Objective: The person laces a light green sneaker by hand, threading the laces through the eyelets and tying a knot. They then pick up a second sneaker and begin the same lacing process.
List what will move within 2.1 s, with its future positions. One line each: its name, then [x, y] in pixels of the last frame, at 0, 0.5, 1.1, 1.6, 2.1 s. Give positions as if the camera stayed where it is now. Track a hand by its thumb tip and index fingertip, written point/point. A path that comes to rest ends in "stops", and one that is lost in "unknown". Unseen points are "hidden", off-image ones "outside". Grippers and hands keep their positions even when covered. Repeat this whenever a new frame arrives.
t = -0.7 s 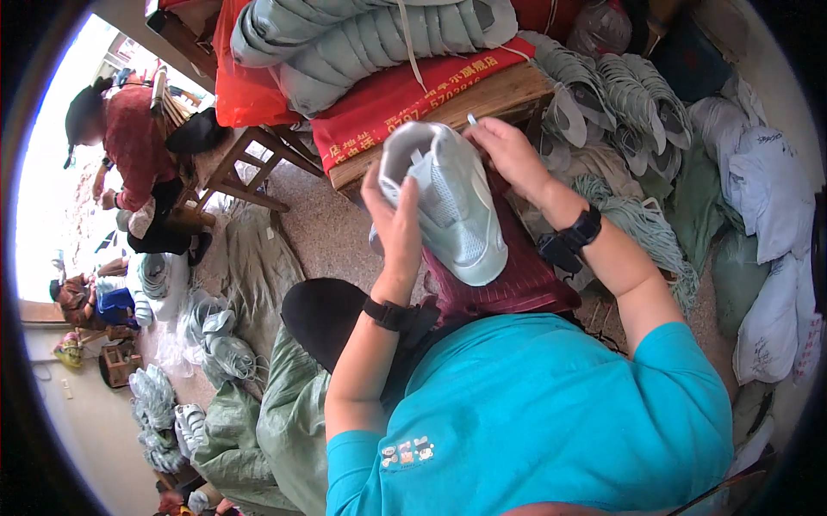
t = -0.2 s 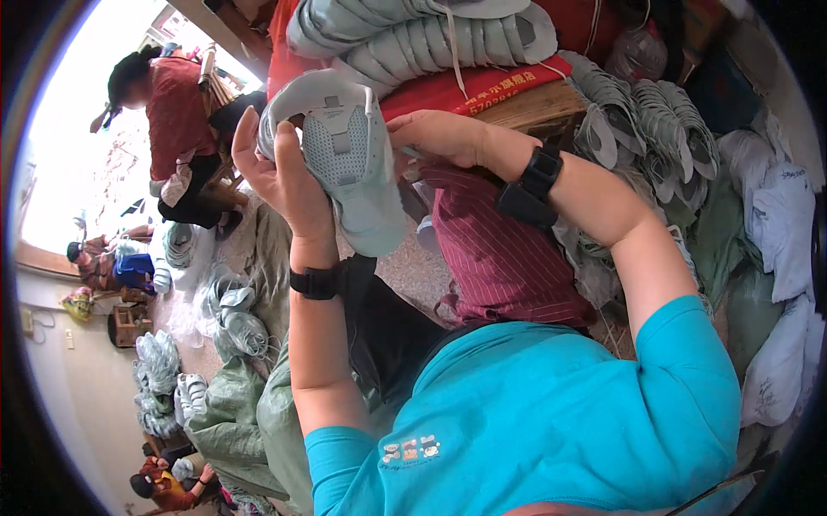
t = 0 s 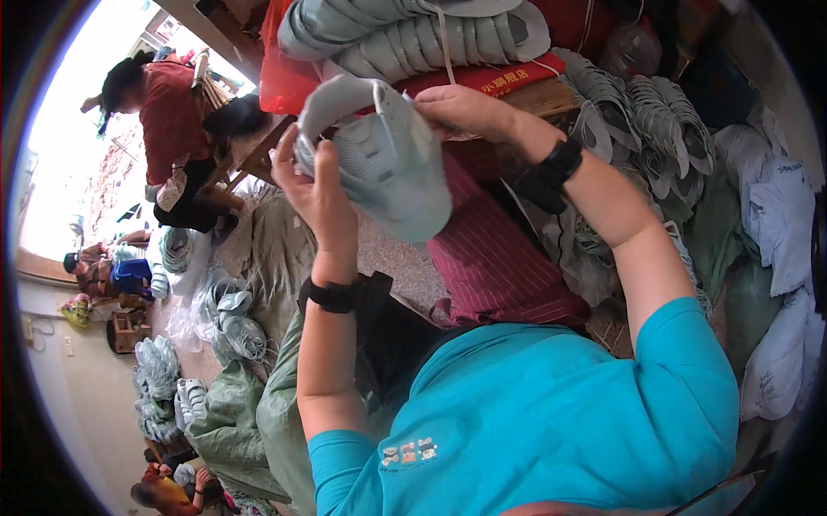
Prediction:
light green sneaker upper: [381, 157] [466, 207] [486, 221] [479, 213] [477, 211]
light green shoelace: [505, 127] [510, 125] [483, 145] [494, 210] [493, 218]
left hand: [323, 145]/[299, 129] [444, 189]/[421, 154] [466, 202]/[445, 170] [459, 232]/[459, 218] [473, 238]/[480, 221]
right hand: [414, 106]/[409, 120] [511, 131]/[500, 140] [490, 148]/[483, 157] [511, 211]/[503, 205] [504, 219]/[506, 212]

